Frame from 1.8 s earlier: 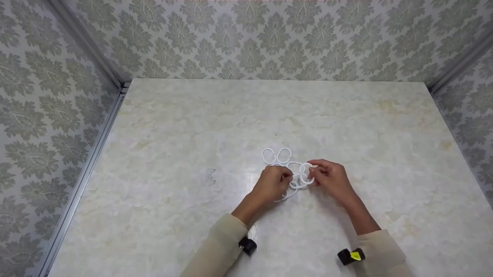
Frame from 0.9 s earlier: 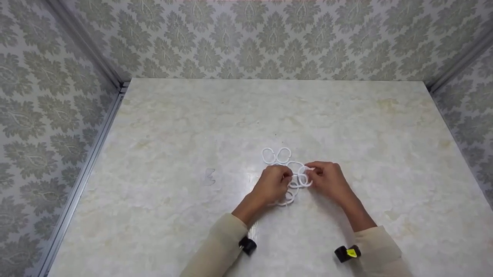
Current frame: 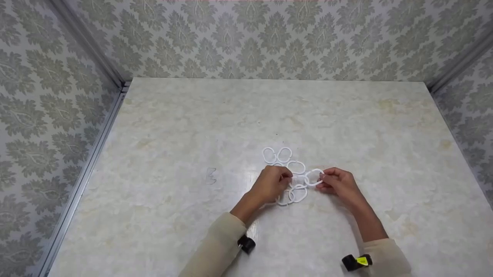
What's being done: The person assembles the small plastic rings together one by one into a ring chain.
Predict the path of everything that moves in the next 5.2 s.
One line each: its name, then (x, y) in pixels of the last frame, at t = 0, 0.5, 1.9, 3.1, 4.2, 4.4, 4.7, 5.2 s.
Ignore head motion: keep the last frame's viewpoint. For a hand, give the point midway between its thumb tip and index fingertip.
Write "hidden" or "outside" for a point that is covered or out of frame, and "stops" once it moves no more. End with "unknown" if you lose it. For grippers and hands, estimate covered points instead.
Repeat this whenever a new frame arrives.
white plastic ring chain: (297, 190) (287, 195) (288, 195) (291, 194) (295, 192) stops
white plastic ring: (269, 155) (269, 155) (267, 155) (297, 160) (307, 172) (308, 175) (310, 170) (307, 174)
left hand: (286, 177) (265, 161) (259, 152) (287, 158) (297, 169) (298, 171) (300, 166) (302, 164)

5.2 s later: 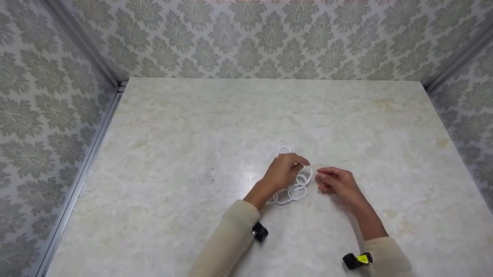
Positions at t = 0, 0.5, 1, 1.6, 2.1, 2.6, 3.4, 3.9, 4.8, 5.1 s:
white plastic ring: (305, 173) (308, 172) (311, 168) (320, 166) stops
white plastic ring: (275, 172) (275, 172) (275, 172) (275, 172) (274, 174) (272, 168) (284, 158) (301, 159) (307, 162) (308, 162)
left hand: (300, 163) (303, 158) (289, 157) (266, 165) (266, 168) (263, 162) (281, 157) (293, 157) (298, 157) (299, 157)
right hand: (313, 172) (307, 167) (312, 167) (321, 166) (323, 166) (323, 166) (323, 165) (323, 165) stops

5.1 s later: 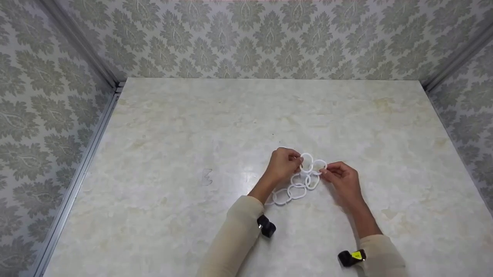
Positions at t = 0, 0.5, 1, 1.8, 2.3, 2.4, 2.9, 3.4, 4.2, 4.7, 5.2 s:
white plastic ring: (319, 167) (318, 167) (311, 169) (310, 171) (313, 172) stops
white plastic ring: (307, 162) (308, 161) (311, 160) (313, 158) (316, 159) (317, 160) (317, 162) (317, 163) (316, 164) stops
white plastic ring: (282, 153) (282, 153) (282, 153) (282, 153) (282, 153) (282, 153) (282, 153) (283, 155) (280, 154) (292, 151) (307, 156)
left hand: (298, 158) (298, 157) (302, 155) (302, 157) (301, 158) (297, 156) (270, 149) (272, 155) (268, 150) (282, 149) (296, 155)
right hand: (318, 168) (318, 168) (317, 167) (316, 159) (316, 159) (318, 158) (319, 157) (318, 158) (319, 161) stops

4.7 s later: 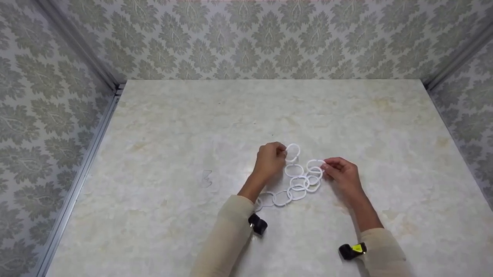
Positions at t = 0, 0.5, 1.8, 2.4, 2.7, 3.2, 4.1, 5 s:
white plastic ring: (292, 152) (307, 157) (308, 159) (315, 157) (316, 155) (318, 156) (328, 153) (330, 153)
white plastic ring: (294, 171) (294, 171) (294, 171) (294, 171) (294, 171) (294, 171) (294, 171) (281, 162)
left hand: (282, 150) (296, 156) (301, 157) (304, 154) (304, 153) (304, 155) (286, 162) (269, 156)
right hand: (317, 163) (316, 164) (317, 165) (317, 165) (318, 165) (321, 155) (327, 152) (329, 152)

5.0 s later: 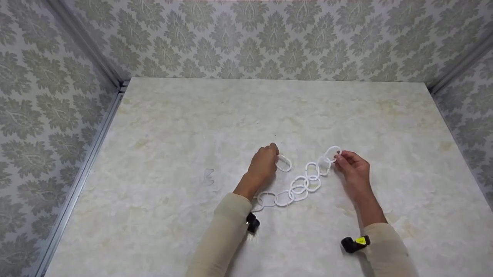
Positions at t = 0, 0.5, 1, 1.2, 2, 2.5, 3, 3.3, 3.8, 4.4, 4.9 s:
white plastic ring: (333, 154) (334, 153) (338, 158) (339, 155) (325, 158) (326, 158) (322, 155) (321, 158) (316, 160) stops
white plastic ring: (283, 162) (288, 157) (290, 152) (292, 150) (305, 153) (311, 153) (309, 153) (309, 154) (312, 158) stops
left hand: (271, 156) (279, 149) (281, 144) (283, 142) (296, 145) (303, 145) (302, 143) (301, 147) (303, 149) (305, 150) (306, 152)
right hand: (332, 153) (333, 152) (328, 155) (329, 156) (326, 156) (327, 156) (325, 154) (322, 156) (319, 157) stops

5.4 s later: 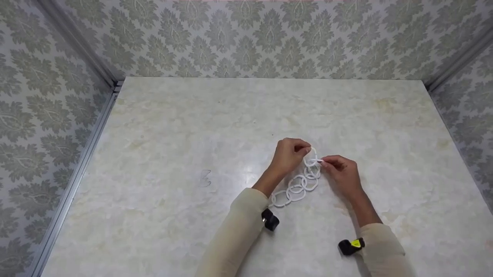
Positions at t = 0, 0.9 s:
right hand: (316, 160) (319, 147)

